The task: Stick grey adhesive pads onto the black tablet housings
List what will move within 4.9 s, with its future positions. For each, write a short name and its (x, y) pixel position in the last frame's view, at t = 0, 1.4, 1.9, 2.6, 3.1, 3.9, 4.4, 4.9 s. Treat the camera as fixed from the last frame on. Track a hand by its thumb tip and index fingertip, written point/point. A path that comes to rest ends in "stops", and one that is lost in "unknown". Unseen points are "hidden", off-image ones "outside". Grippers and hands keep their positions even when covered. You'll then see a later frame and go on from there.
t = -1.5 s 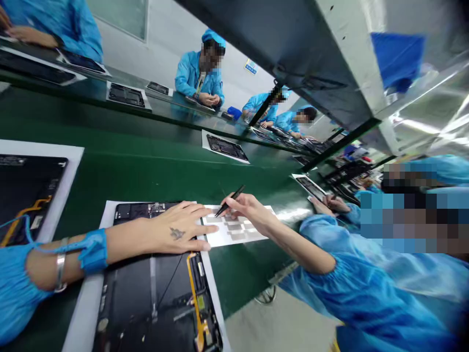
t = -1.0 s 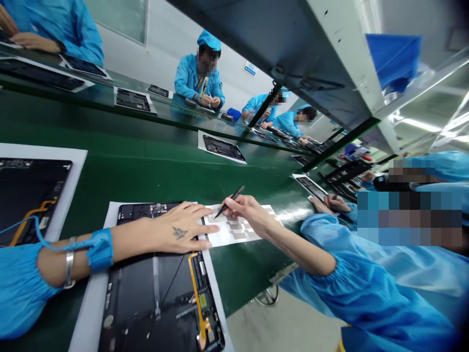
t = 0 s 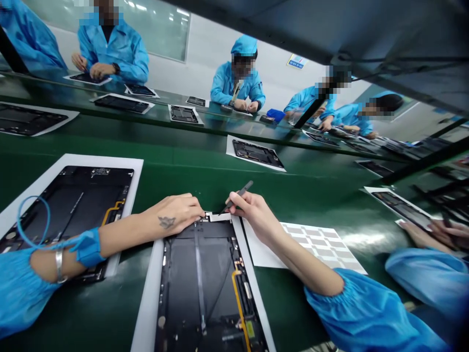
black tweezers: (237, 198) (234, 198) (241, 199) (231, 209) (253, 207) (251, 206) (210, 217) (236, 215)
left hand: (202, 216)/(201, 220) (200, 215)/(204, 219) (196, 215)/(205, 218) (197, 216)/(203, 219) (196, 217)/(206, 220) (202, 216)/(227, 218) (194, 217)/(198, 221) (196, 219)/(200, 222)
right hand: (229, 192)/(234, 211) (225, 192)/(232, 210) (227, 197)/(227, 208) (218, 209)/(214, 212) (246, 201)/(242, 209) (246, 203)/(237, 204) (215, 216)/(213, 223) (233, 214)/(225, 220)

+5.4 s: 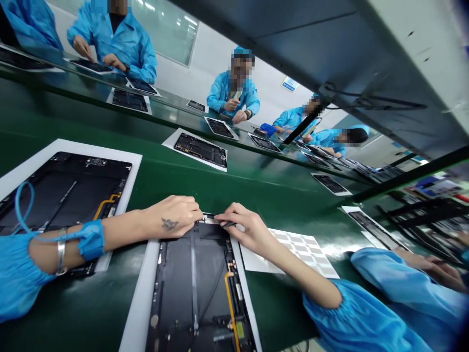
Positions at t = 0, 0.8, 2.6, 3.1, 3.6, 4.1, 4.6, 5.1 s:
black tweezers: (230, 225) (248, 203) (263, 199) (315, 197) (270, 218) (262, 213) (264, 212) (291, 202)
black tablet housing on white sheet: hidden hidden (167, 136) (176, 174) (201, 282) stops
right hand: (226, 222)/(212, 222) (240, 195)/(235, 204) (257, 192)/(245, 186) (320, 190)/(287, 186) (267, 214)/(258, 216) (261, 209)/(254, 215) (257, 209)/(252, 217) (294, 195)/(277, 201)

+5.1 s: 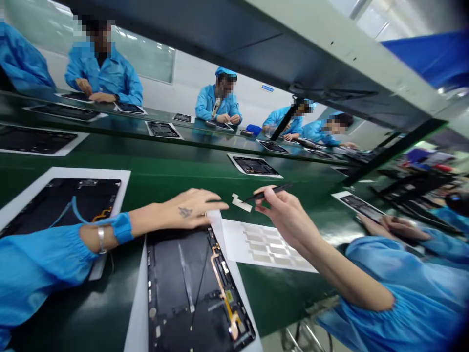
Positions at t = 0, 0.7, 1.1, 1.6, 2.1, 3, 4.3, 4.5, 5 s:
black tweezers: (264, 194) (214, 201) (212, 201) (211, 201) (211, 201) (210, 200) (210, 216) (218, 215) (232, 210)
grey adhesive pad: (242, 203) (201, 222) stops
left hand: (209, 220)/(217, 213) (180, 219)/(185, 226) (179, 218)/(186, 228) (181, 218)/(185, 228) (176, 220)/(185, 228) (177, 221)/(185, 228) (179, 222)/(188, 228) (181, 222)/(186, 230) (180, 224)/(199, 228)
right hand: (263, 187)/(254, 195) (206, 197)/(209, 210) (202, 198)/(207, 210) (201, 198)/(208, 210) (201, 198)/(209, 210) (200, 197)/(207, 209) (200, 216)/(197, 221) (210, 213)/(208, 222) (227, 205)/(224, 214)

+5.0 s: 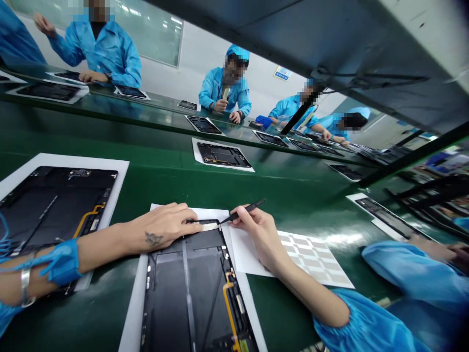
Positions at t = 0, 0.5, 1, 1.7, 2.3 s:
black tweezers: (241, 212) (240, 213) (230, 215) (196, 234) (210, 250)
left hand: (182, 224)/(203, 230) (179, 223)/(203, 231) (190, 224)/(212, 229) (182, 228)/(193, 236) (183, 229)/(196, 234)
right hand: (236, 206)/(231, 214) (232, 208)/(228, 219) (224, 215)/(217, 221) (208, 226)/(206, 233) (214, 243)/(202, 238)

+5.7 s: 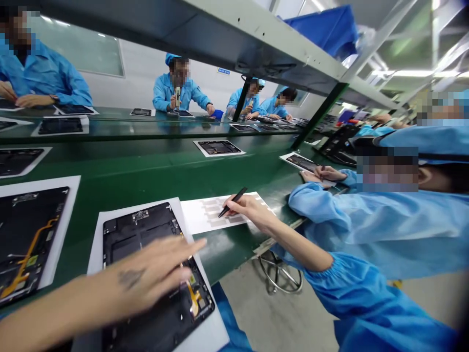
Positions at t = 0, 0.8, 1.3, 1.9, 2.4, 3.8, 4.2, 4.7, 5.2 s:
black tweezers: (233, 202) (227, 204) (233, 182) (167, 191) (165, 190) (166, 192) (162, 200) (160, 205) (184, 194)
grey adhesive pad: hidden hidden (213, 199) (163, 215) stops
right hand: (224, 203)/(224, 209) (218, 205)/(222, 213) (223, 181)/(224, 189) (155, 188)/(164, 199) (153, 189)/(166, 200) (155, 192)/(167, 201) (151, 201)/(156, 211) (149, 207)/(152, 214) (175, 191)/(179, 201)

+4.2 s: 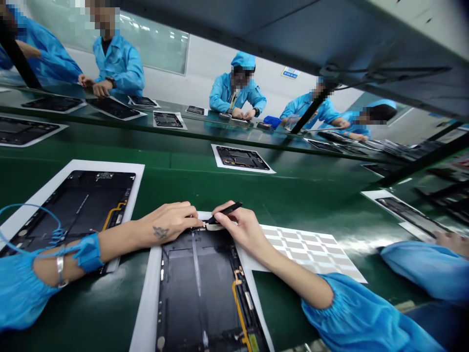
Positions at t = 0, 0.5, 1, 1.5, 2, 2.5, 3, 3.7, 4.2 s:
black tweezers: (224, 212) (223, 218) (249, 211) (247, 212) (248, 212) (247, 212) (219, 208) (213, 227) (228, 242)
left hand: (191, 221)/(202, 227) (190, 221)/(200, 228) (191, 224)/(210, 228) (191, 224)/(212, 229) (194, 227)/(213, 228) (193, 225)/(211, 230) (198, 222)/(222, 226) (185, 229)/(204, 231) (188, 228)/(205, 232)
right hand: (215, 211)/(213, 221) (213, 218)/(210, 224) (241, 207)/(238, 216) (240, 207)/(236, 216) (240, 208)/(236, 217) (238, 209)/(236, 219) (222, 208)/(220, 216) (225, 223)/(222, 229) (232, 234)/(219, 234)

